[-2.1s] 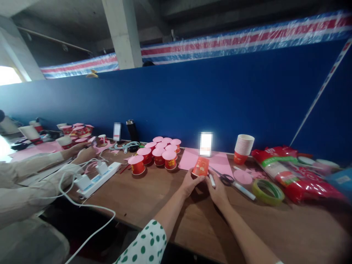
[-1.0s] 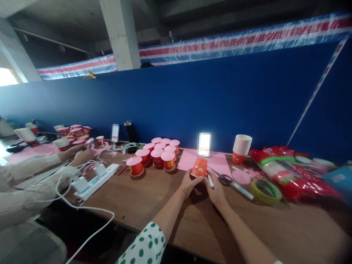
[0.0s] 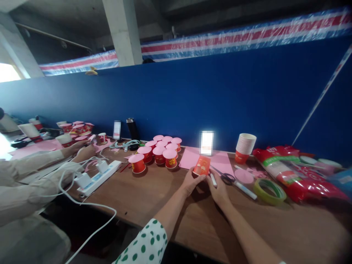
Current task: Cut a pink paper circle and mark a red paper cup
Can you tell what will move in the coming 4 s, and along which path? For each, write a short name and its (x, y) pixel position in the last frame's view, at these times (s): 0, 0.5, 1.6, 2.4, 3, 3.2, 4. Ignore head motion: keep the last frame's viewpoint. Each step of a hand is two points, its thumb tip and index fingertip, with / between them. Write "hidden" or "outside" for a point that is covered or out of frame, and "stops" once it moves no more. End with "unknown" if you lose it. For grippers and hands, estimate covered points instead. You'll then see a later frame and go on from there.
left hand: (205, 176)/(200, 167) (205, 176)/(201, 168) (193, 163)/(203, 167) stops
right hand: (208, 176)/(208, 169) (209, 176)/(209, 169) (210, 175)/(210, 169) (212, 182)/(209, 179) (209, 180)/(206, 177) stops

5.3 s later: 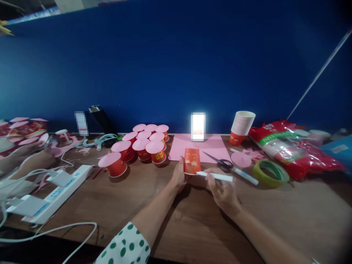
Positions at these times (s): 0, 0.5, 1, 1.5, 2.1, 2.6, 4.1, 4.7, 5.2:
left hand: (183, 155)/(193, 161) (184, 156)/(194, 160) (185, 156)/(195, 160) (183, 156)/(194, 160) (193, 166)/(192, 159) stops

